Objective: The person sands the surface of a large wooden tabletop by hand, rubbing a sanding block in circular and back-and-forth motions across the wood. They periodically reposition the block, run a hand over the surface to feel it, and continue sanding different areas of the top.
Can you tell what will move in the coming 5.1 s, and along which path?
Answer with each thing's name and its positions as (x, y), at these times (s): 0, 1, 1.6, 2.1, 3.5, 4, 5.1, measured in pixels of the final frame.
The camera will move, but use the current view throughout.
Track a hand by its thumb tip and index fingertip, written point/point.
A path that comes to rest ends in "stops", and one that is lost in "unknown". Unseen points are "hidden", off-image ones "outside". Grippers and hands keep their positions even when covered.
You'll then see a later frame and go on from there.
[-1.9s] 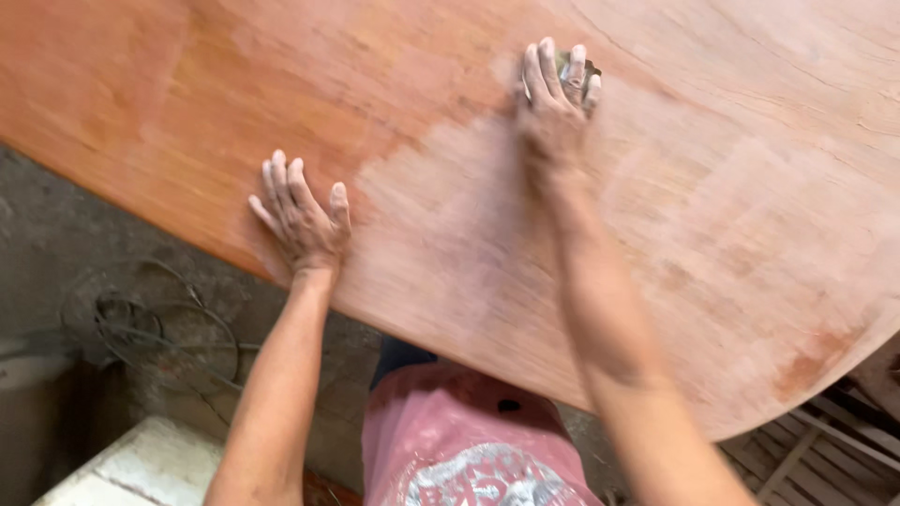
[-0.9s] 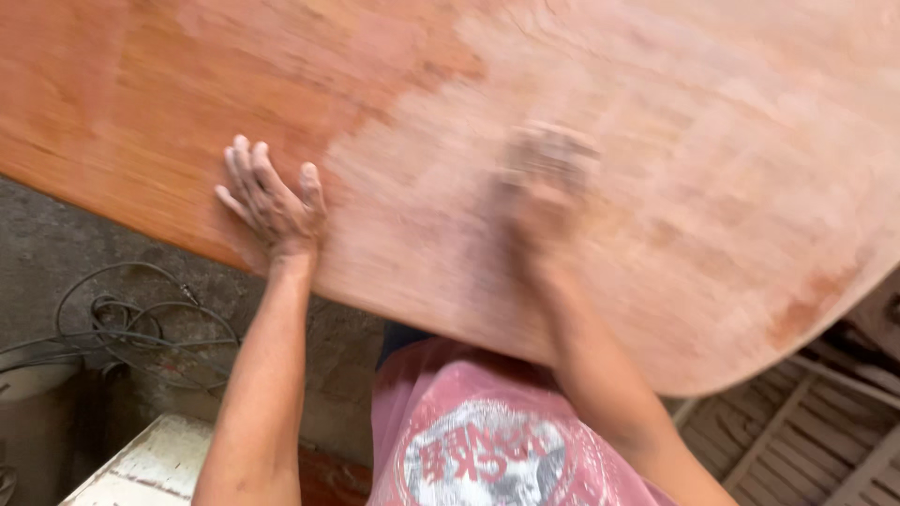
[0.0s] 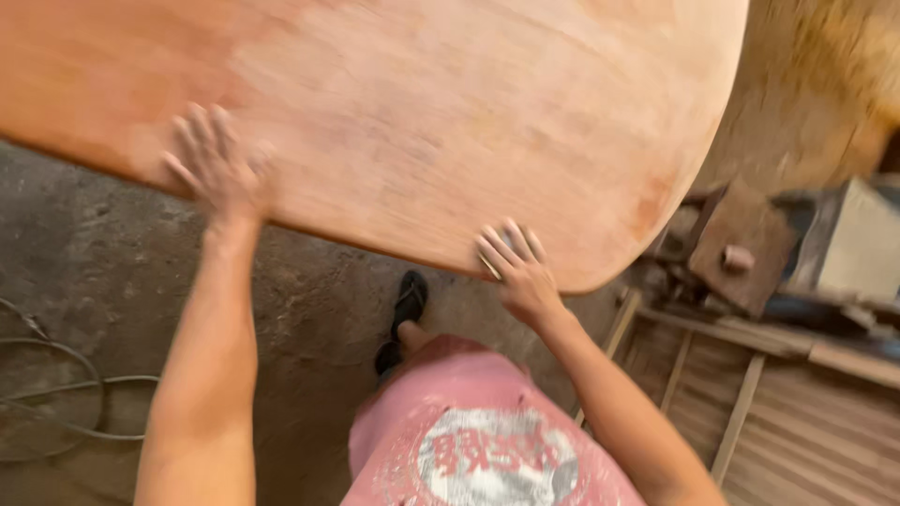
folded gray sandpaper piece: (503, 250) (595, 418) (669, 385) (700, 302) (572, 231) (417, 180) (426, 135)
left hand: (269, 132)/(206, 87) (424, 350)/(418, 329) (673, 416)/(645, 354) (698, 323)/(691, 318) (582, 228)/(558, 223) (431, 163)/(408, 141) (457, 128)/(431, 111)
right hand: (495, 266)/(478, 237) (593, 427)/(591, 412) (691, 381)/(672, 369) (732, 321)/(737, 287) (594, 109)/(581, 82) (582, 27)/outside (585, 26)/outside

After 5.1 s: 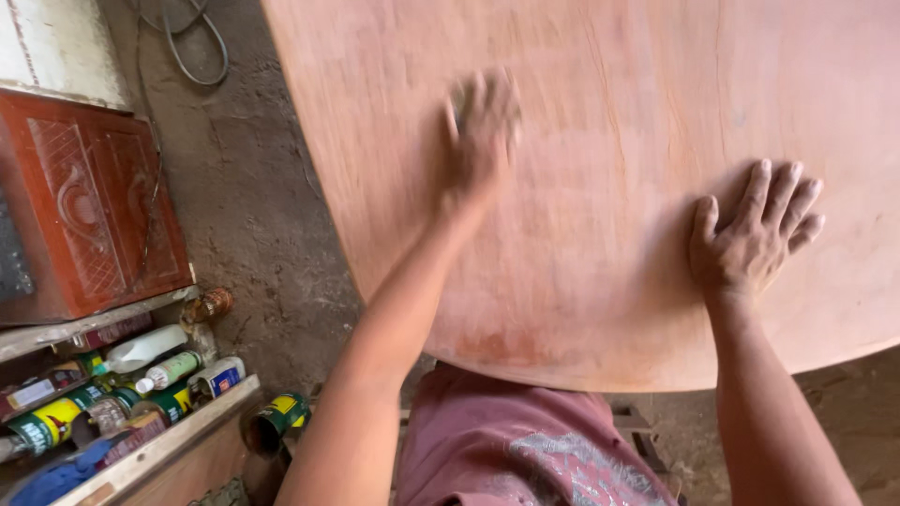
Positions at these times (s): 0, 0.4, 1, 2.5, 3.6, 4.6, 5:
folded gray sandpaper piece: (478, 107) (481, 135) (498, 213) (564, 162) (598, 94) (478, 256) (397, 301)
left hand: (510, 134)/(506, 95) (509, 171)/(504, 135) (512, 234)/(527, 206) (579, 159)/(598, 152) (612, 16)/outside (496, 273)/(500, 247) (405, 310)/(411, 316)
right hand: (707, 197)/(769, 162) (707, 194)/(769, 159) (704, 196)/(761, 162) (707, 203)/(765, 165) (704, 207)/(761, 173) (703, 193)/(763, 157) (703, 173)/(759, 134)

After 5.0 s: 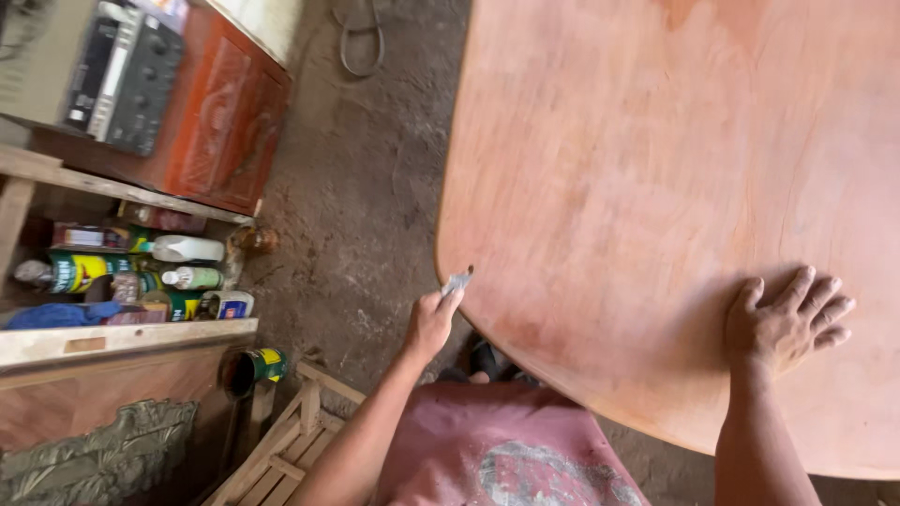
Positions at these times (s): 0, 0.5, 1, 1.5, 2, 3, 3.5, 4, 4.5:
folded gray sandpaper piece: (456, 284) (399, 318) (356, 286) (267, 249) (267, 183) (409, 8) (446, 110) (493, 322) (506, 390)
left hand: (460, 293)/(459, 304) (401, 323)/(404, 341) (357, 288)/(370, 303) (258, 241)/(277, 246) (260, 173)/(272, 183) outside/(413, 3) (466, 97)/(461, 111) (617, 86)/(659, 60) (627, 79)/(672, 45)
right hand: (758, 281)/(814, 269) (758, 272)/(812, 252) (761, 273)/(822, 261) (604, 287)/(656, 286) (613, 296)/(642, 299) (488, 201)/(515, 220) (443, 116)/(481, 120) (498, 315)/(508, 333) (510, 376)/(513, 399)

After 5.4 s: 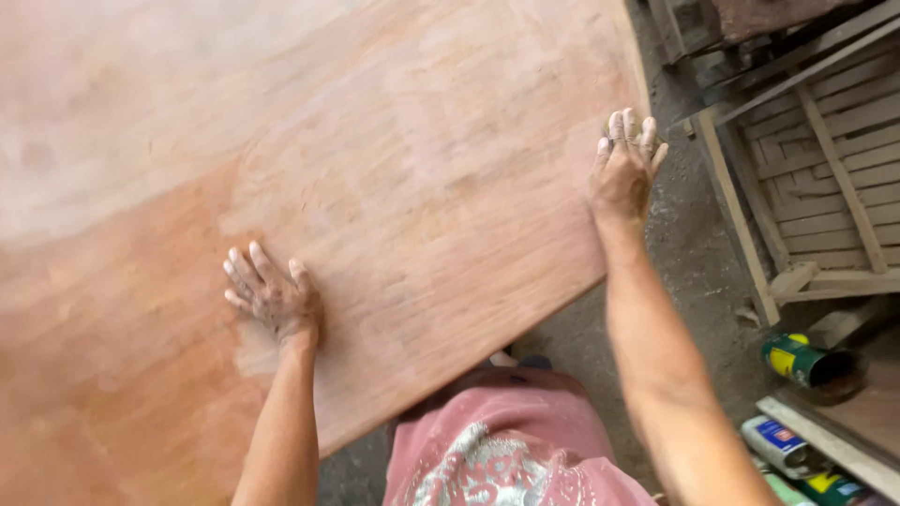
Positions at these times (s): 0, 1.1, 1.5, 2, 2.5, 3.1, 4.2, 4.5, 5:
folded gray sandpaper piece: (629, 141) (566, 141) (560, 144) (613, 83) (618, 84) (433, 148) (367, 161) (568, 78) (565, 64)
left hand: (297, 263)/(250, 244) (305, 264)/(253, 246) (305, 264)/(255, 246) (307, 263)/(255, 246) (311, 262)/(256, 247) (310, 261)/(256, 247) (309, 257)/(254, 242) (314, 261)/(260, 248) (317, 262)/(262, 246)
right hand: (590, 160)/(605, 137) (541, 151)/(547, 128) (599, 102)/(617, 73) (591, 76)/(615, 49) (607, 72)/(633, 47) (410, 148)/(424, 114) (359, 164)/(367, 128) (554, 57)/(588, 37) (549, 54)/(582, 39)

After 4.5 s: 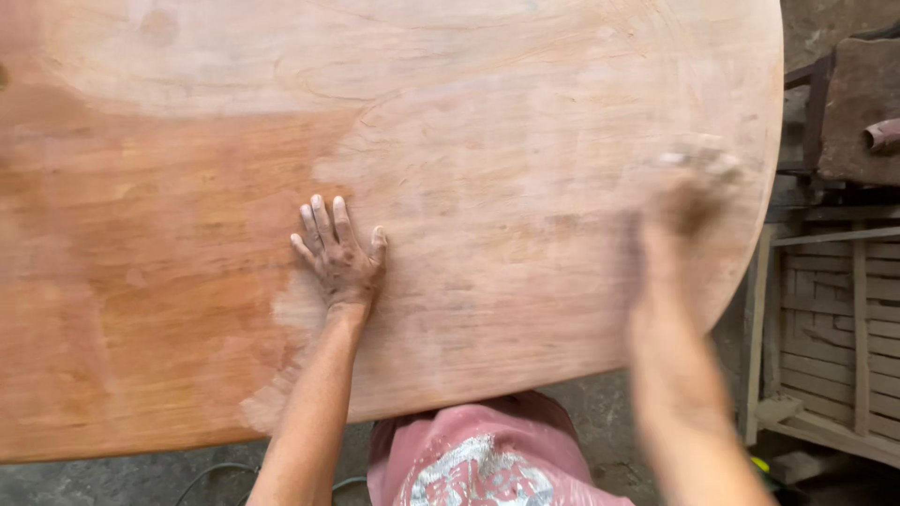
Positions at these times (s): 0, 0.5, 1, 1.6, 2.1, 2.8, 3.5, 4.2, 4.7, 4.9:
folded gray sandpaper piece: (700, 166) (700, 150) (753, 161) (728, 137) (742, 141) (535, 131) (581, 113) (683, 105) (711, 87) (580, 90)
left hand: (380, 234)/(336, 201) (382, 235)/(338, 201) (381, 234)/(338, 201) (378, 234)/(335, 201) (381, 235)/(337, 202) (390, 225)/(356, 183) stops
right hand: (700, 143)/(736, 136) (693, 136)/(725, 133) (756, 125)/(785, 129) (744, 115)/(771, 120) (754, 110)/(753, 116) (540, 106)/(537, 108) (592, 92)/(589, 92) (687, 76)/(687, 74) (723, 67)/(724, 61) (571, 72)/(581, 57)

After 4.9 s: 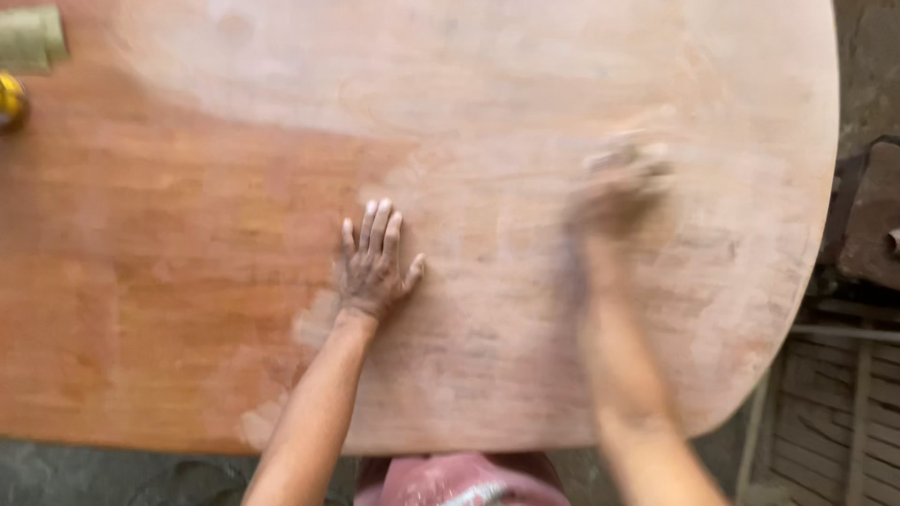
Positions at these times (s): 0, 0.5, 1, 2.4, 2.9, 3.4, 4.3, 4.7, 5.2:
folded gray sandpaper piece: (633, 162) (646, 154) (756, 160) outside outside outside (788, 401) (730, 359) (660, 419)
left hand: (420, 258)/(396, 214) (421, 259)/(396, 216) (421, 256)/(396, 214) (292, 435)/(283, 411) (323, 419)/(345, 376) (555, 449)/(579, 446) (776, 393)/(791, 378) (725, 371)/(727, 335) (659, 439)/(646, 410)
right hand: (628, 144)/(638, 130) (646, 131)/(660, 115) (749, 121)/(767, 107) outside outside outside (810, 406)/(816, 362) (760, 340)/(739, 310) (718, 356)/(680, 345)

